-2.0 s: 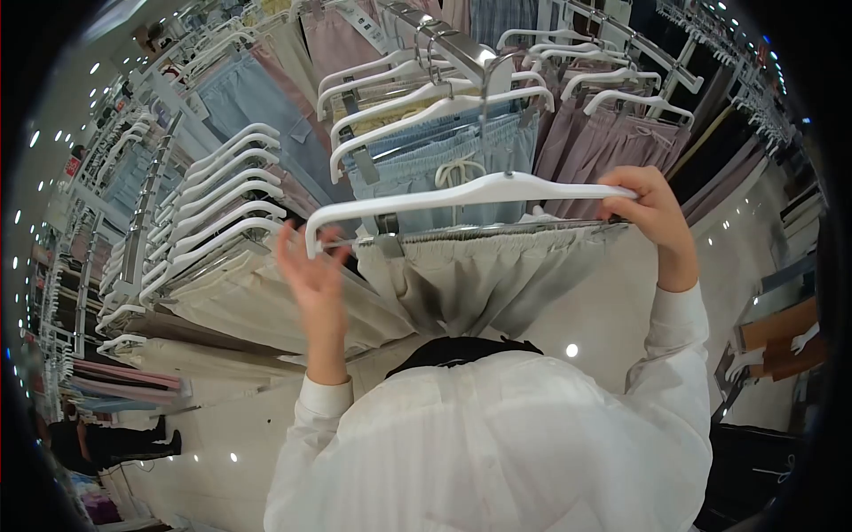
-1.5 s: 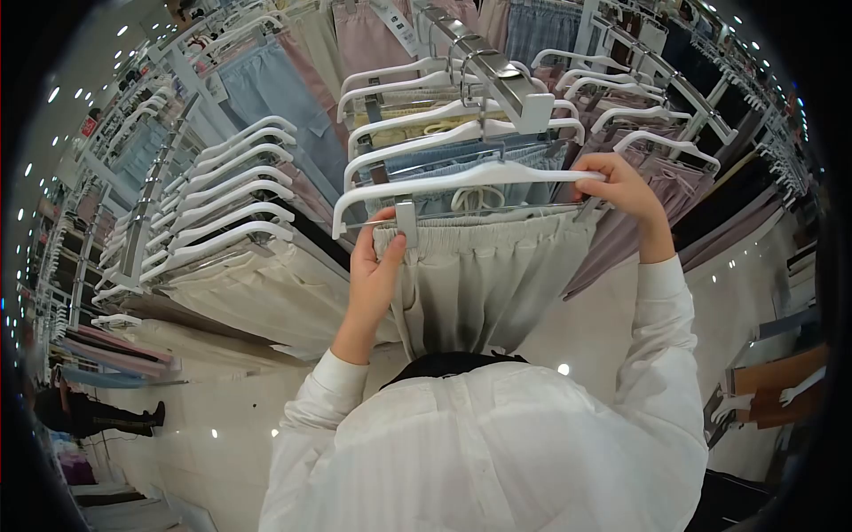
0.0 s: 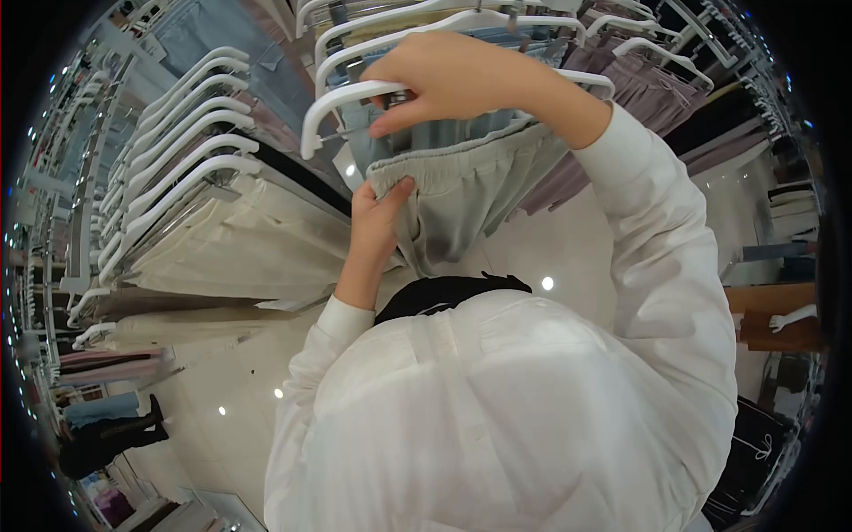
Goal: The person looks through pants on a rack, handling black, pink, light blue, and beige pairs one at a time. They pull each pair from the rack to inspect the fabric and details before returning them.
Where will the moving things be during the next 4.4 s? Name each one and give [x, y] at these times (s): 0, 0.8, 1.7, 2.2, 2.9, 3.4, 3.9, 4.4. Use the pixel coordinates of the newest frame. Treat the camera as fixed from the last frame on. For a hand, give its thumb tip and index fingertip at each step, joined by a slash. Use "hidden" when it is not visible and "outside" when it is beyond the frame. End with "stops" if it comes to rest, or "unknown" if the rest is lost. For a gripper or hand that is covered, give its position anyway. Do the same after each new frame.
pale grey-green shorts: [463, 199] [425, 197] [385, 225] [476, 254] [518, 201] [498, 167] [499, 169] [494, 176]
white clip hanger: [466, 77] [444, 48] [495, 57] stops
left hand: [411, 181]/[411, 169] [350, 198]/[344, 184] [357, 236]/[348, 215] [338, 239]/[364, 218] [425, 155]/[441, 153] [388, 122]/[401, 119] [351, 132]/[364, 125] [326, 138]/[340, 127]
right hand: [378, 134]/[402, 103] [554, 129]/[554, 120] [455, 292]/[449, 210] [547, 230]/[530, 203] [619, 146]/[613, 131] [613, 120]/[600, 104] [635, 122]/[612, 96] [627, 117]/[609, 101]

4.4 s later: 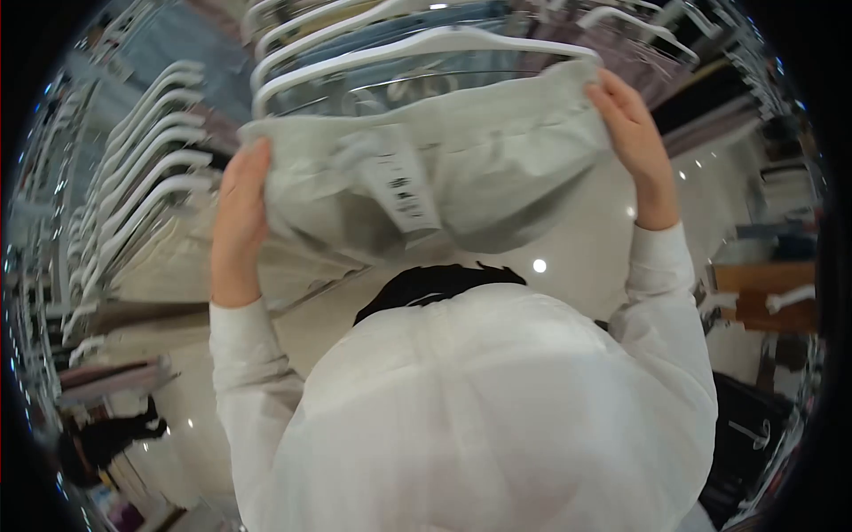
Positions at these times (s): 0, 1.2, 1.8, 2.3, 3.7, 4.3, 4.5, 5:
pale grey-green shorts: [433, 166] [417, 184] [332, 228] [331, 242] [330, 226] [366, 215] [368, 207] [352, 185]
white clip hanger: [442, 40] [442, 40] [442, 40] [442, 40] [448, 44] [414, 64] [385, 59] [369, 62]
left hand: [262, 147]/[279, 132] [472, 245]/[424, 160] [252, 198]/[247, 190] [301, 222]/[304, 211] [257, 200]/[270, 174] [315, 171]/[319, 156] [302, 179]/[303, 166] [268, 147]/[273, 138]
right hand: [586, 89]/[566, 74] [433, 208]/[411, 172] [431, 241]/[419, 229] [431, 194]/[420, 187] [267, 174]/[269, 152] [312, 145]/[337, 114] [283, 139]/[318, 109] [267, 127]/[297, 104]

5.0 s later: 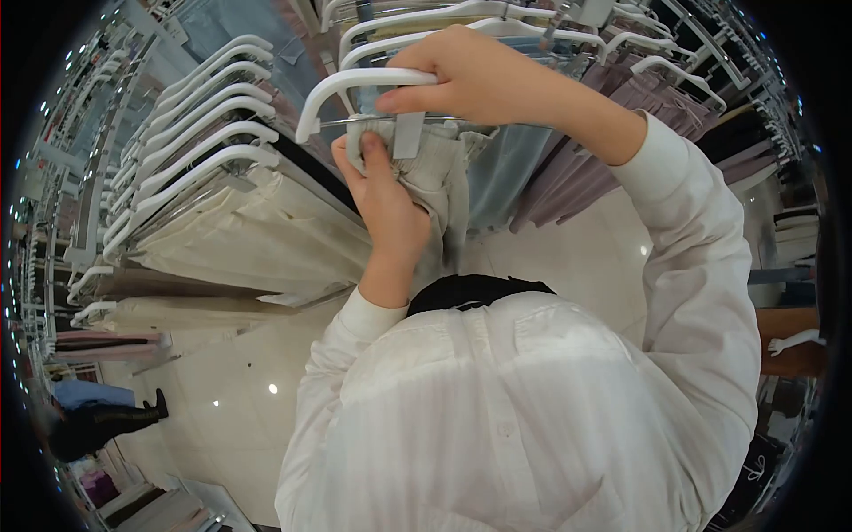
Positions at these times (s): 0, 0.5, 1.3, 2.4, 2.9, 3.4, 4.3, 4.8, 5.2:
pale grey-green shorts: [437, 186] [441, 171] [496, 184] [609, 197] [626, 202] [589, 180] [471, 192] [390, 276] [303, 325]
white clip hanger: [466, 76] [519, 87] [519, 87] [539, 90] [545, 92] [588, 78] [519, 98] [369, 246] [249, 302]
light blue shorts on hangers: [506, 166] [506, 166] [506, 166] [506, 166] [506, 166] [506, 166] [506, 166] [506, 166] [464, 125]
left hand: [366, 132]/[367, 126] [356, 114]/[357, 101] [352, 105]/[347, 93] [664, 170]/[656, 145] [668, 169]/[651, 141] [471, 44]/[444, 1] [401, 130]/[386, 103] [262, 322]/[242, 305] [200, 401]/[178, 385]
right hand: [383, 110]/[404, 98] [492, 197]/[504, 175] [589, 170]/[584, 159] [625, 189]/[625, 167] [653, 184]/[647, 186] [699, 181]/[703, 170] [573, 121]/[575, 85] [536, 54]/outside [475, 23]/outside

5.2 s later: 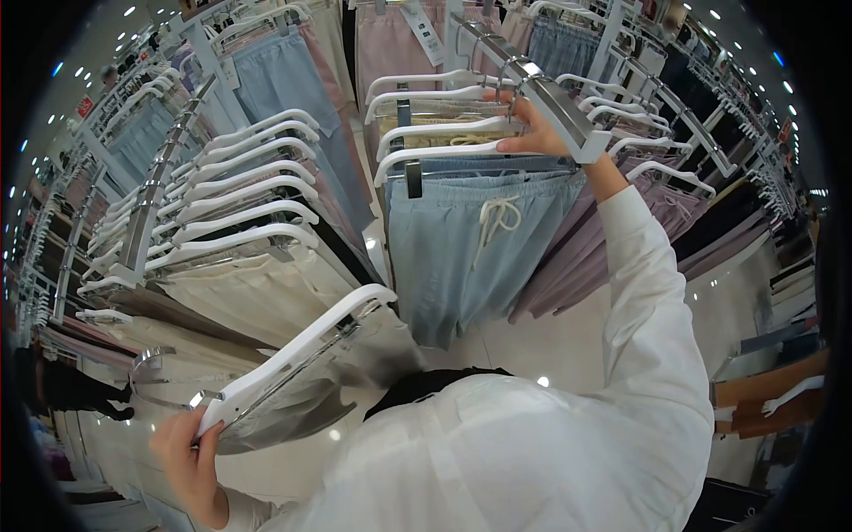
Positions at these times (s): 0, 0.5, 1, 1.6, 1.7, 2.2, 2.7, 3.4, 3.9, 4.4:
pale grey-green shorts: [319, 386] [321, 358] [336, 326] [491, 171] [497, 167] hidden hidden hidden hidden hidden
white clip hanger: [280, 359] [266, 306] [268, 262] [508, 115] [514, 114] hidden hidden hidden hidden hidden
light blue shorts on hangers: [477, 242] [489, 243] [513, 265] [503, 289] [500, 286] [481, 243] [469, 246] stops
cream shorts on hanger: [246, 295] [246, 295] [246, 295] [246, 295] [246, 295] [246, 295] [246, 295] [222, 348] [201, 366] [217, 373]
cream shorts on hanger: hidden hidden hidden hidden hidden hidden hidden [241, 269] [235, 270] [257, 322]
left hand: [220, 431]/[203, 413] [198, 411]/[188, 390] [184, 382]/[167, 349] [477, 127]/[479, 109] [486, 124]/[490, 109] [461, 137]/[465, 117] [395, 240]/[394, 203] [216, 286]/[200, 278] [218, 327]/[206, 324] [222, 339]/[203, 333]
right hand: [496, 145]/[485, 99] [516, 156]/[516, 145] [541, 177]/[544, 167] [536, 187]/[547, 182] [535, 185]/[545, 181] [502, 132]/[506, 124] [519, 137]/[525, 127] [269, 262]/[253, 226] [261, 240]/[255, 219] [273, 296]/[263, 281]

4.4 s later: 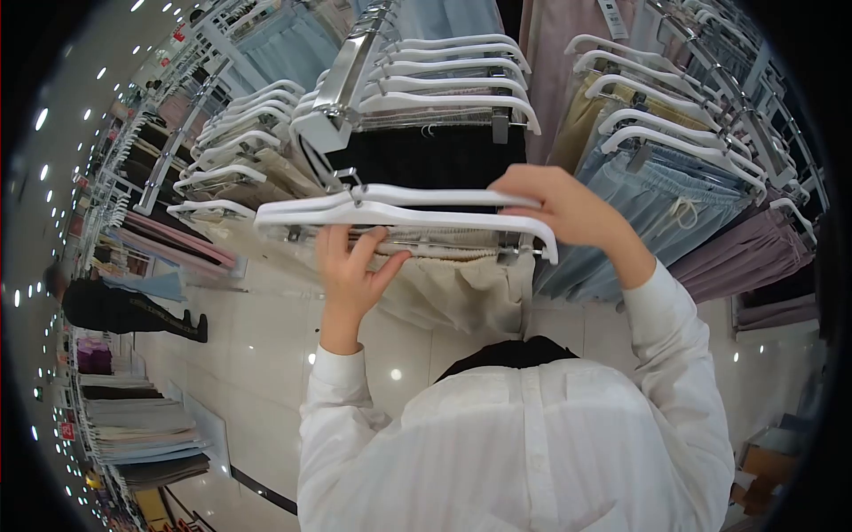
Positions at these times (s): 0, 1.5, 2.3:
cream shorts on hanger: [433, 286] [345, 239] [356, 259]
cream shorts on hanger: [439, 239] [406, 227] [428, 225]
black shorts on hanger: [433, 157] [389, 158] [448, 191]
left hand: [406, 250]/[382, 238] [416, 242]/[384, 201] [422, 226]/[388, 193]
right hand: [508, 211]/[497, 192] [395, 100]/[389, 80] [498, 203]/[501, 198]

